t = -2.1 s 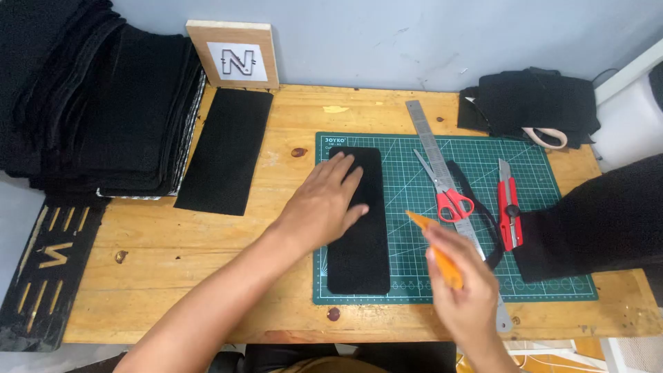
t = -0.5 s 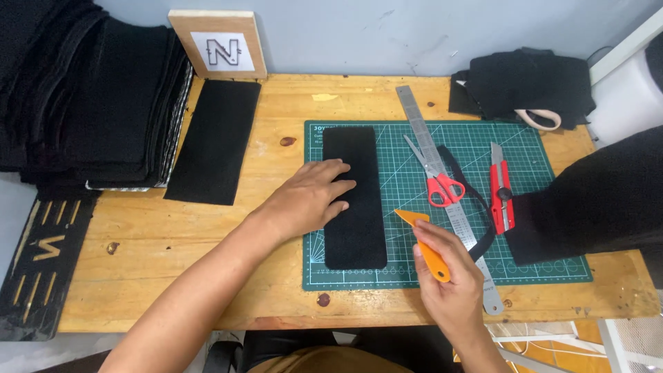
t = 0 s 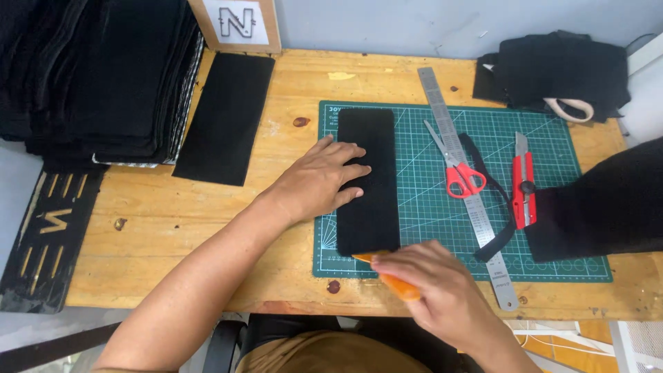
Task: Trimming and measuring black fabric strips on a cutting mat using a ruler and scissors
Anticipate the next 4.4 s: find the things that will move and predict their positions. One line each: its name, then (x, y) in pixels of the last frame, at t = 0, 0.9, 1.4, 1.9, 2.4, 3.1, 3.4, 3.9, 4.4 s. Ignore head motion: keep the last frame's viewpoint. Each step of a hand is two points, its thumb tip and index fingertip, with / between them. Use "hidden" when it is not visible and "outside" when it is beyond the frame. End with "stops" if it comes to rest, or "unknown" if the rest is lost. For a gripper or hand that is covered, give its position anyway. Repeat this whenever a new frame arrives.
black fabric strip with rounded corners: (368, 182) (363, 188) (341, 219) (355, 220) (361, 224) (333, 237) (331, 204) stops
orange plastic scraper: (387, 276) (479, 249) (496, 242) (507, 189) (498, 185) stops
left hand: (358, 193)/(369, 169) (364, 204)/(374, 162) (353, 197)/(353, 182) (356, 190)/(338, 198) (359, 223)/(356, 196) (345, 179)/(331, 148) (359, 141)/(355, 130) (346, 139)/(347, 134) (343, 138)/(347, 132)
right hand: (384, 285)/(375, 263) (474, 241)/(470, 229) (491, 233)/(488, 222) (503, 186)/(520, 157) (423, 208)/(443, 183) (377, 177)/(378, 154) (390, 147)/(396, 122) (388, 155)/(391, 142) (383, 156)/(385, 148)

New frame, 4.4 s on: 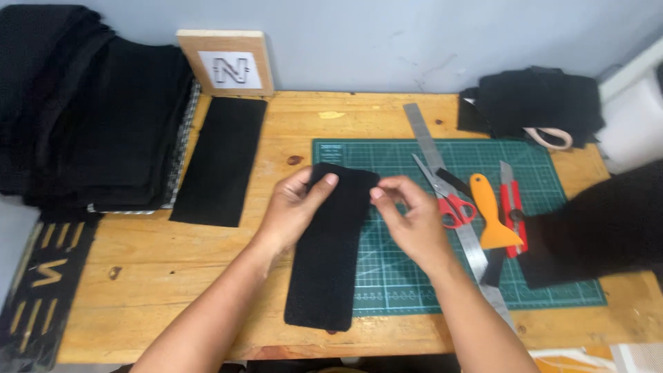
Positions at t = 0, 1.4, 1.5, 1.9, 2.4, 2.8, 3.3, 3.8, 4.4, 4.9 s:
black fabric strip with rounded corners: (329, 246) (328, 253) (328, 254) (326, 253) (322, 258) (317, 264) (304, 270) (311, 268) (312, 257) (315, 258)
red-handled scissors: (445, 198) (445, 193) (444, 192) (436, 176) (406, 195) (393, 192) (349, 187) (353, 187) (383, 184) (356, 218)
left hand: (335, 177)/(339, 170) (343, 181)/(345, 180) (344, 181)/(346, 180) (341, 186)/(331, 200) (342, 190)/(314, 207) (345, 191)/(347, 197) (356, 193)/(359, 189) (347, 183)/(346, 183) (322, 166)/(323, 162) (322, 163)/(323, 158)
right hand: (374, 193)/(377, 185) (447, 210)/(454, 196) (447, 208)/(458, 194) (447, 198)/(434, 174) (432, 224)/(405, 196) (414, 212)/(390, 194) (361, 233)/(358, 182) (368, 225)/(367, 182) (390, 224)/(395, 181) (365, 265)/(362, 209)

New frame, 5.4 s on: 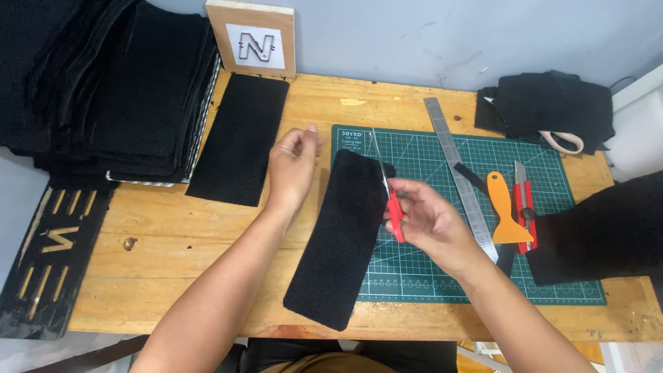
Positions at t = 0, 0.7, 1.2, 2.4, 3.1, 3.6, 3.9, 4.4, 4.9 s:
black fabric strip with rounded corners: (341, 236) (356, 233) (346, 238) (344, 246) stops
red-handled scissors: (390, 191) (411, 192) (413, 202) (408, 207) (406, 206) (404, 206) (401, 205) (413, 208) (410, 208)
left hand: (315, 128)/(321, 140) (332, 136)/(350, 139) (374, 171)/(374, 169) (382, 186)/(376, 192) stops
right hand: (395, 234)/(392, 187) (413, 234)/(409, 186) (430, 241)/(409, 203) (427, 239)/(403, 208) (427, 235)/(402, 208) (422, 236)/(399, 204) (421, 240)/(399, 205) (430, 236)/(407, 207) (431, 239)/(404, 206)

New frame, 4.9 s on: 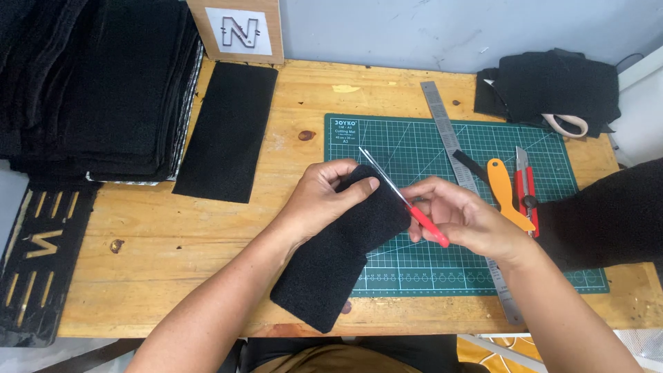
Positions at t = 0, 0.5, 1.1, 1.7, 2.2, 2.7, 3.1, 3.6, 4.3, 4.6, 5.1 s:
black fabric strip with rounded corners: (337, 247) (335, 247) (334, 247) (334, 247) (334, 247) (333, 247) (334, 248) (341, 243) (341, 235) (340, 232) (348, 232)
red-handled scissors: (406, 203) (399, 202) (395, 200) (399, 203) (397, 203) (392, 199) (397, 193) (422, 162) (432, 152) (429, 165) (460, 180)
left hand: (375, 185)/(371, 190) (374, 181)/(376, 188) (374, 183)/(377, 188) (374, 182)/(374, 192) (374, 182)/(377, 192) (375, 185)/(376, 195) (373, 185)/(374, 195) (373, 177)/(375, 176) (364, 162)/(364, 153) (359, 158)/(361, 144) (353, 158)/(352, 129)
right hand: (429, 235)/(401, 201) (416, 238)/(396, 197) (414, 240)/(396, 197) (419, 235)/(394, 202) (422, 235)/(392, 201) (413, 239)/(392, 200) (415, 231)/(397, 192) (425, 202)/(417, 164) (432, 182)/(437, 151) (433, 188)/(438, 165) (377, 164)/(376, 147)

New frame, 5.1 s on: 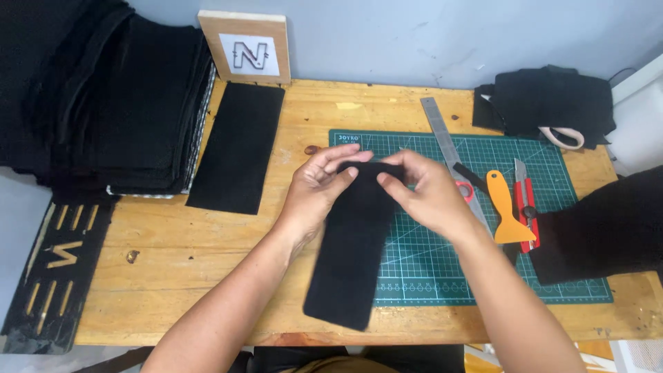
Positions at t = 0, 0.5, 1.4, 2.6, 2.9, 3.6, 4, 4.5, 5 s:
black fabric strip with rounded corners: (353, 241) (351, 227) (367, 234) (366, 236) (364, 241) (358, 242) (366, 212) (408, 171) (450, 137)
left hand: (357, 171)/(357, 144) (323, 148)/(319, 157) (344, 155)/(356, 146) (363, 170)/(360, 167) (370, 179)/(364, 185) (365, 175)/(361, 181) (373, 176)/(372, 177) (371, 187)/(371, 189) (367, 193)/(369, 188)
right hand: (380, 176)/(379, 161) (386, 172)/(386, 162) (389, 176)/(396, 144) (392, 171)/(398, 159) (384, 176)/(388, 160) (380, 185)/(388, 158) (411, 159)/(416, 152) (474, 137)/(481, 134) (519, 129)/(527, 140)

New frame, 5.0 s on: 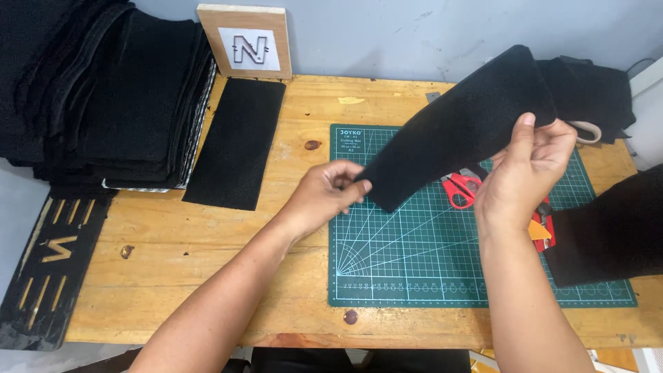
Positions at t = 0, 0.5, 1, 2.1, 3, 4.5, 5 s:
black fabric strip with rounded corners: (456, 126) (417, 147) (377, 173) (373, 221) (360, 234) (336, 247) (332, 248)
red-handled scissors: (456, 184) (456, 184) (456, 184) (456, 184) (442, 171) (372, 159) (364, 156)
left hand: (368, 188)/(370, 182) (342, 147)/(339, 130) (336, 138)/(335, 123) (358, 155)/(350, 146) (355, 160)/(350, 149) (361, 160)/(363, 151) (363, 159)/(362, 153)
right hand: (531, 117)/(540, 129) (473, 134)/(482, 126) (448, 147)/(437, 170) (379, 187)/(378, 194) (437, 176)/(444, 172) (393, 168)/(379, 141) (384, 175)/(381, 138)

